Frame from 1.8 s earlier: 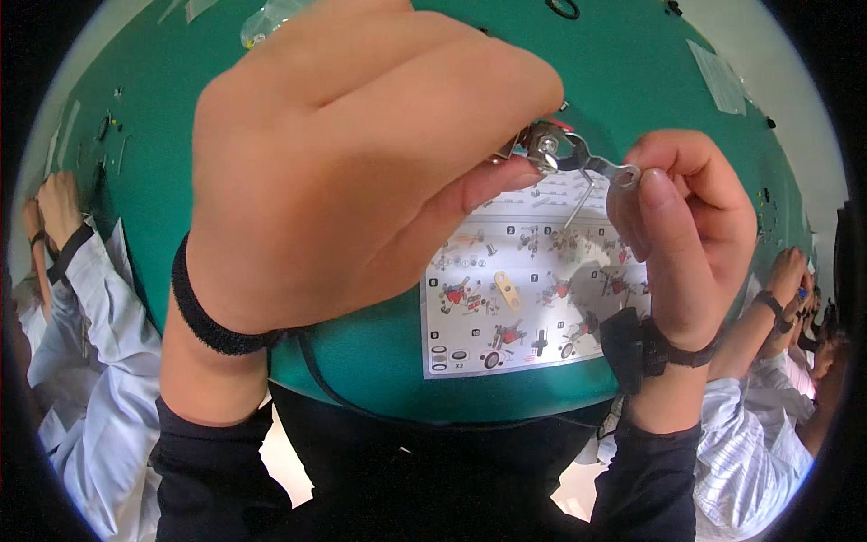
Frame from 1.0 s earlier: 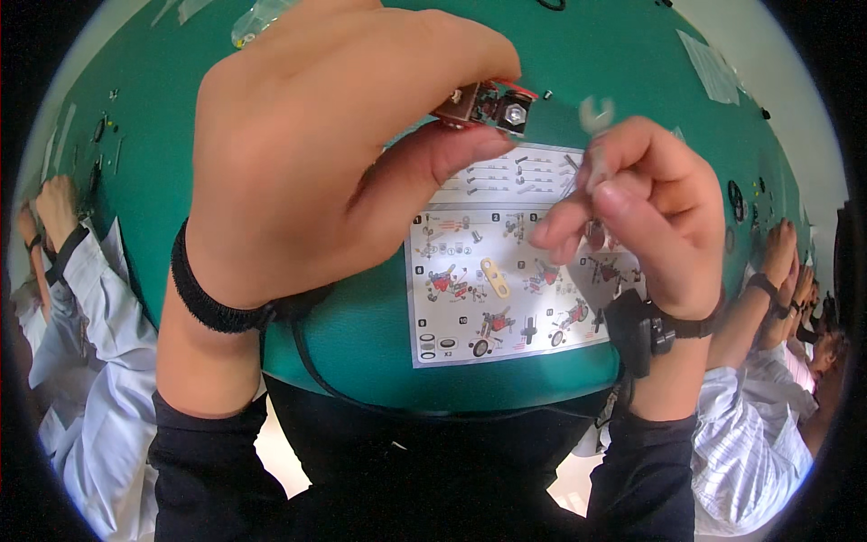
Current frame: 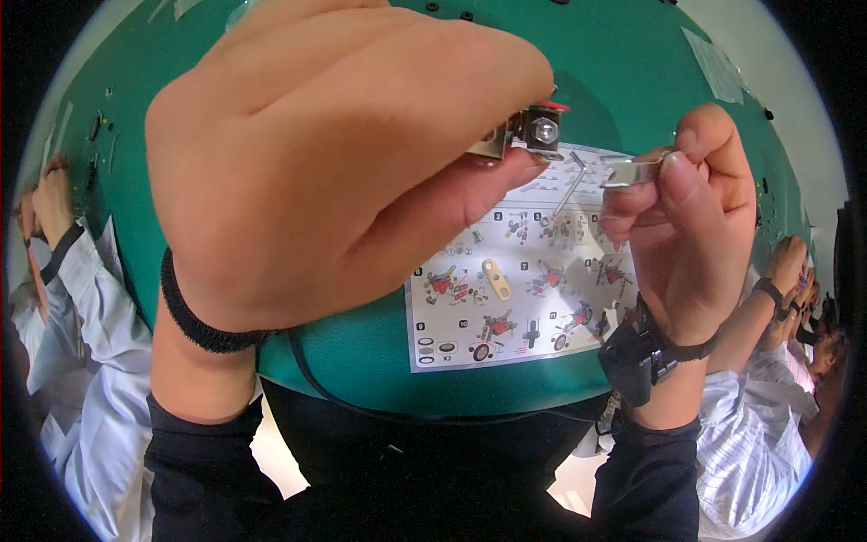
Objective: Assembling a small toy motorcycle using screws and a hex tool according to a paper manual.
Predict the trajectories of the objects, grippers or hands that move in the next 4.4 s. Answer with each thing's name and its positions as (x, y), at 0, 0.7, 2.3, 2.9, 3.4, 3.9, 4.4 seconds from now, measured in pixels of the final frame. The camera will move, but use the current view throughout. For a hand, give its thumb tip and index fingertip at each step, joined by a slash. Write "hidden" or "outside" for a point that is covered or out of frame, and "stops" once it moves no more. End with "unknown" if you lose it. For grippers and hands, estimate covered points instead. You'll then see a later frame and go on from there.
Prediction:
red and silver toy motorcycle assembly: (519, 133) (539, 150) (489, 238) (485, 196) (493, 194) (471, 99) (481, 131)
small silver wrench: (648, 165) (610, 152) (587, 251) (590, 207) (647, 208) (613, 127) (578, 154)
left hand: (466, 155)/(513, 80) (460, 156)/(535, 93) (466, 233)/(542, 189) (470, 205)/(548, 145) (480, 215)/(548, 150) (484, 134)/(522, 64) (520, 184)/(521, 117)
right hand: (674, 146)/(654, 127) (638, 148)/(596, 125) (609, 217)/(575, 210) (603, 183)/(568, 216) (653, 187)/(614, 198) (614, 131)/(594, 132) (586, 235)/(582, 212)

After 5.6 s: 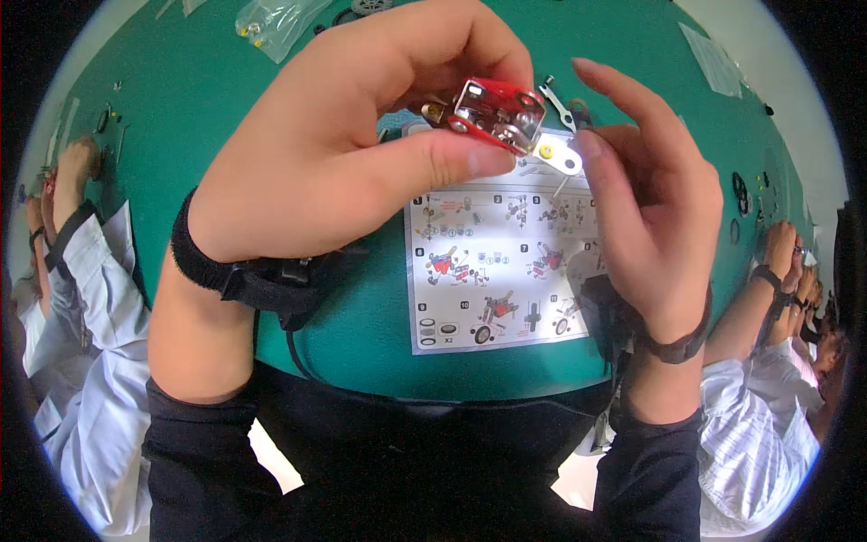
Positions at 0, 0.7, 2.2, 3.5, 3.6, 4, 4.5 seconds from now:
red and silver toy motorcycle assembly: (493, 115) (507, 114) (515, 124) (477, 75) (481, 95) (477, 105) (481, 114)
three-hole metal strip: hidden hidden (628, 150) (587, 91) (587, 108) (570, 122) (557, 129)
left hand: (516, 130)/(515, 68) (518, 153)/(529, 84) (517, 104)/(533, 131) (537, 78)/(525, 82) (561, 105)/(536, 93) (566, 123)/(538, 110) (559, 157)/(536, 112)
right hand: (595, 143)/(584, 105) (628, 128)/(611, 108) (640, 156)/(598, 154) (622, 93)/(582, 82) (621, 106)/(585, 89) (608, 120)/(583, 94) (593, 125)/(568, 94)

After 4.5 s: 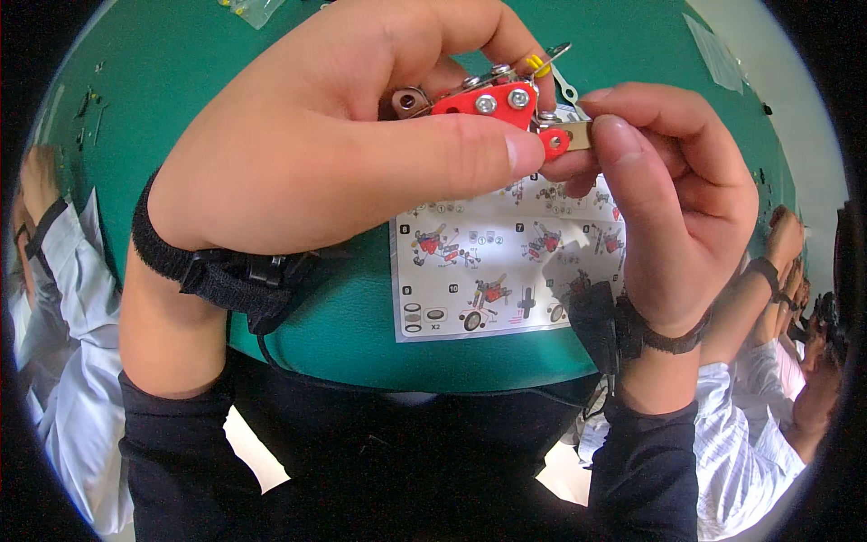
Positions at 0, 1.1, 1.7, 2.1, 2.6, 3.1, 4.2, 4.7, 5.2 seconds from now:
red and silver toy motorcycle assembly: (490, 107) (496, 108) (498, 105) (425, 119) (454, 43) (432, 44) (535, 102) (525, 105) (539, 123)
three-hole metal strip: (583, 135) (586, 141) (589, 140) (522, 147) (547, 66) (557, 73) (649, 133) (628, 131) (621, 140)
small silver screw: hidden hidden hidden hidden hidden hidden (627, 150) (604, 151) (603, 160)
left hand: (582, 170)/(554, 108) (579, 166)/(557, 127) (589, 148)/(559, 119) (506, 158)/(491, 127) (543, 75)/(492, 46) (524, 90)/(512, 63) (561, 128)/(536, 90) (508, 118)/(502, 75) (510, 119)/(503, 69)
right hand: (620, 130)/(593, 91) (617, 131)/(599, 98) (627, 134)/(605, 99) (561, 140)/(537, 83) (542, 166)/(527, 154) (499, 197)/(488, 185) (637, 159)/(642, 132) (619, 162)/(618, 135) (623, 189)/(631, 161)

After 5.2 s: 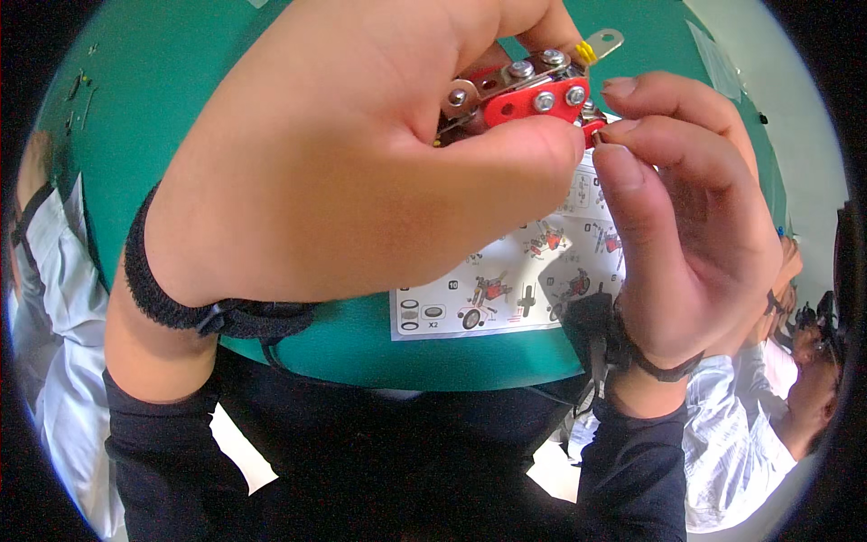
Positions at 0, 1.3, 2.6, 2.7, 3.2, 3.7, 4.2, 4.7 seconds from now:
red and silver toy motorcycle assembly: (535, 103) (540, 116) (564, 168) (563, 161) (511, 110) (512, 117) (497, 144) (513, 163)
three-hole metal strip: (612, 117) (605, 125) (617, 200) (615, 194) (599, 148) (606, 145) (565, 147) (576, 164)
small silver screw: (596, 138) (581, 136) (580, 202) (577, 196) (576, 139) (559, 151) (541, 163) hidden
left hand: (509, 96)/(500, 56) (523, 138)/(527, 77) (573, 227)/(587, 137) (571, 220)/(585, 133) (559, 169)/(549, 110) (552, 166)/(548, 120) outside/(574, 143) (618, 89)/(553, 175)
right hand: (615, 167)/(622, 136) (612, 156)/(637, 118) (583, 218)/(623, 190) (584, 216)/(621, 187) (612, 167)/(602, 141) (589, 159)/(589, 132) (580, 137)/(568, 138) (566, 156)/(566, 150)

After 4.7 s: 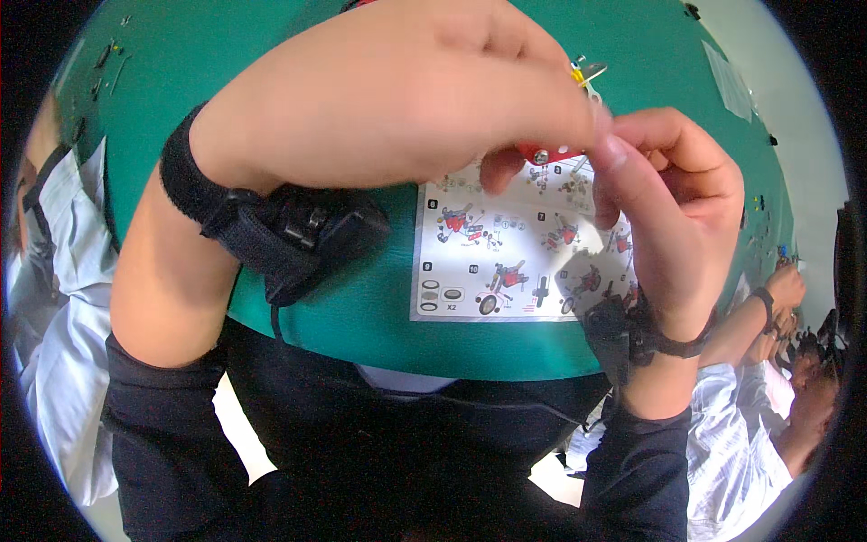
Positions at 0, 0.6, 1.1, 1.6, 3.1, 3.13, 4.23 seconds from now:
red and silver toy motorcycle assembly: (549, 146) (554, 125) (570, 126) (585, 136) (604, 169) (605, 169) (623, 159)
three-hole metal strip: (608, 153) (623, 176) (632, 208) (633, 227) (654, 245) (655, 245) (658, 233)
left hand: (653, 83)/(589, 160) (565, 167)/(582, 110) (601, 184)/(624, 123) (626, 211)/(634, 128) (566, 213)/(596, 114) (566, 214)/(596, 112) (643, 266)/(668, 140)
right hand: (598, 146)/(597, 141) (639, 207)/(640, 172) (625, 262)/(662, 218) (608, 308)/(662, 248) (625, 271)/(701, 258) (626, 271)/(703, 259) (614, 256)/(691, 256)

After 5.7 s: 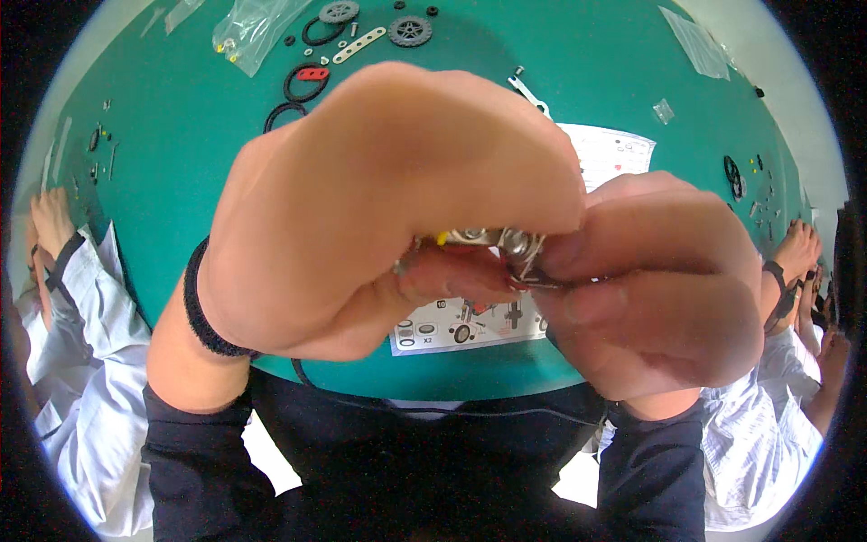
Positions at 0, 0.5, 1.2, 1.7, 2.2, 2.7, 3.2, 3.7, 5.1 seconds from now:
red and silver toy motorcycle assembly: (485, 244) (495, 252) (404, 166) (471, 195) (483, 207) (512, 222) (499, 195) (491, 182) (496, 148)
three-hole metal strip: (546, 285) (539, 267) (520, 206) (555, 220) (549, 224) (550, 216) hidden hidden hidden
small silver screw: (518, 286) (501, 283) (468, 221) (509, 233) (514, 237) hidden hidden hidden hidden
small silver nut: hidden hidden hidden (607, 142) (569, 199) (535, 218) (526, 213) (522, 197) hidden
left hand: (509, 320)/(503, 204) (523, 335)/(542, 198) (453, 263)/(495, 104) (517, 274)/(548, 152) (514, 268)/(540, 165) (521, 257)/(548, 171) (518, 245)/(556, 142) (507, 245)/(548, 132) (506, 189)/(518, 113)
right hand: (516, 296)/(592, 303) (537, 300)/(616, 268) (542, 203)/(536, 185) (631, 158)/(651, 141) (592, 218)/(634, 199) (560, 236)/(640, 225) (564, 251)/(641, 229) (575, 243)/(597, 207) (556, 198)/(541, 165)

